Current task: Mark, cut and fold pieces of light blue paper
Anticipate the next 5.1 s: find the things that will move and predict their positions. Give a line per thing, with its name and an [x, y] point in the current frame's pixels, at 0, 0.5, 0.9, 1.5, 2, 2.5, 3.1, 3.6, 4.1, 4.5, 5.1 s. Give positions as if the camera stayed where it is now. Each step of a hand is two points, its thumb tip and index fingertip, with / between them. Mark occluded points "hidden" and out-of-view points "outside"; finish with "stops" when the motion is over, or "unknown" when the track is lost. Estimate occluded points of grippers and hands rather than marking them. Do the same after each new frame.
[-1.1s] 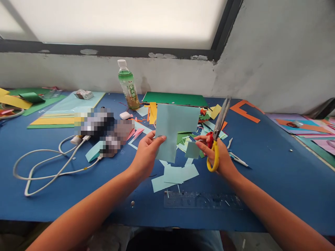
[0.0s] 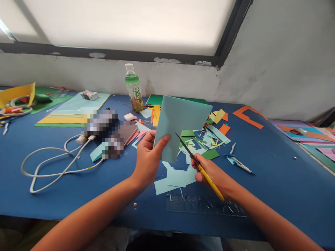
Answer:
scissors with yellow and red handles: [198, 165] [197, 167] [197, 167] [201, 171] [200, 176] [201, 178] [209, 196] [205, 190] [203, 187] [202, 188] [199, 187]
notched light blue paper sheet: [177, 122] [179, 124] [179, 124] [174, 134] [176, 135] [175, 137] [175, 137] [175, 137] [173, 136] [172, 137] [170, 137]
left hand: [169, 136]/[167, 136] [170, 138]/[168, 134] [171, 140]/[171, 137] [176, 144]/[178, 150] [179, 151]/[179, 162] [178, 153]/[176, 167] [179, 154]/[177, 168] [179, 152]/[177, 167] [178, 149]/[178, 159] [174, 145]/[176, 154] [174, 145]/[176, 154]
right hand: [187, 172]/[194, 169] [184, 175]/[195, 173] [186, 175]/[197, 174] [193, 181]/[199, 175] [204, 191]/[194, 182] [187, 180]/[193, 179] [184, 188]/[190, 183] [188, 186]/[190, 190] [188, 186]/[191, 188] [187, 186]/[191, 190] [184, 185]/[190, 190]

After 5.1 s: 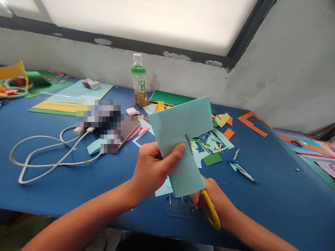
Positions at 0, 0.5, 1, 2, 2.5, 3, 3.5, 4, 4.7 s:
scissors with yellow and red handles: [204, 193] [204, 180] [206, 185] [208, 184] [209, 190] [212, 191] stops
notched light blue paper sheet: [180, 137] [183, 137] [191, 147] [191, 158] [175, 167] stops
left hand: [184, 147]/[184, 156] [182, 145]/[178, 158] [190, 156]/[182, 170] [189, 165]/[175, 175] [179, 174]/[167, 180] [178, 169]/[169, 178] [182, 163]/[168, 177] stops
right hand: [188, 190]/[193, 195] [219, 200]/[201, 193] [192, 187]/[194, 187] [200, 190]/[201, 186] [202, 195]/[208, 196] [207, 200]/[215, 204] [200, 196]/[211, 200] [202, 194]/[211, 200] [204, 193]/[211, 202]

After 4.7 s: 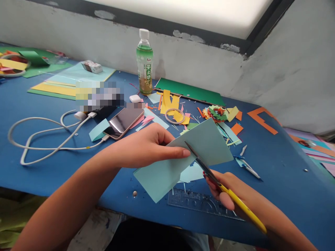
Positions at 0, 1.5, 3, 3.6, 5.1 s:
scissors with yellow and red handles: [218, 183] [216, 182] [238, 180] [218, 165] [255, 157]
notched light blue paper sheet: [183, 158] [181, 159] [178, 150] [189, 203] [196, 148]
left hand: [191, 156]/[175, 169] [192, 154]/[175, 169] [184, 142]/[171, 153] [201, 197]/[192, 194] [204, 153]/[192, 157]
right hand: [210, 187]/[217, 196] [208, 188]/[216, 192] [251, 194]/[239, 194] [201, 185]/[208, 176] [225, 160]/[236, 168]

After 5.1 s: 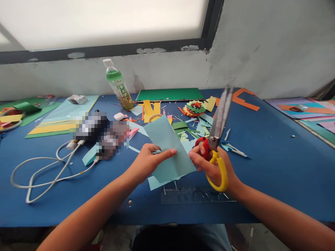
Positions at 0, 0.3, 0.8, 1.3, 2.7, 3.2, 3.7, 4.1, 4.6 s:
scissors with yellow and red handles: [215, 143] [204, 156] [189, 164] [190, 166] [189, 170] [190, 169] [192, 168] stops
notched light blue paper sheet: [169, 148] [153, 136] [140, 129] [143, 130] [143, 131] [144, 130] [144, 129] [143, 129] [149, 131]
left hand: [176, 151]/[170, 157] [161, 133]/[161, 136] [148, 127]/[150, 128] [158, 136]/[158, 135] [163, 145]/[165, 141] [161, 145]/[165, 145] [161, 144]/[164, 145] [161, 144]/[163, 145] [164, 146]/[166, 148]
right hand: [191, 153]/[205, 156] [211, 171]/[200, 168] [192, 175]/[192, 177] [193, 175]/[189, 176] [192, 183]/[190, 175] [187, 177]/[191, 175] [182, 175]/[190, 177] [186, 176]/[190, 175] [177, 173]/[191, 173]

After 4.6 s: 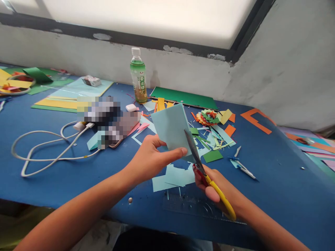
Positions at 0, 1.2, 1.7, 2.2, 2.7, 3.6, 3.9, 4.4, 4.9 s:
notched light blue paper sheet: [172, 130] [175, 134] [174, 133] [174, 133] [174, 133] [174, 131] [185, 127] [189, 119] [201, 135]
left hand: [187, 149]/[187, 151] [190, 154]/[190, 154] [191, 154]/[189, 158] [189, 153]/[189, 156] [189, 154]/[190, 157] [189, 152]/[191, 151] [185, 143]/[187, 146] [180, 139]/[181, 142] [183, 150]/[181, 156]
right hand: [192, 180]/[202, 183] [194, 183]/[197, 178] [190, 177]/[198, 180] [192, 181]/[198, 180] [191, 179]/[198, 180] [193, 176]/[199, 182] [198, 176]/[200, 181] [194, 180]/[201, 182] [212, 198]/[201, 182]

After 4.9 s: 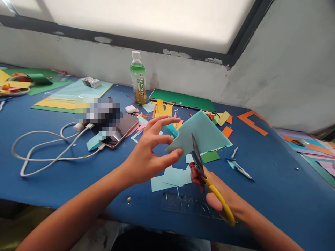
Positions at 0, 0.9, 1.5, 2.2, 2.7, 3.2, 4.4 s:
notched light blue paper sheet: [198, 135] [199, 139] [197, 140] [196, 139] [196, 139] [197, 144] [197, 145]
left hand: [181, 150]/[178, 155] [178, 153]/[172, 159] [176, 155]/[170, 161] [176, 154]/[169, 159] [176, 154]/[171, 158] [176, 155]/[171, 160] [178, 158]/[170, 162]
right hand: [208, 195]/[199, 182] [220, 202]/[203, 185] [217, 197]/[204, 189] [212, 195]/[202, 190] [197, 185]/[202, 191] stops

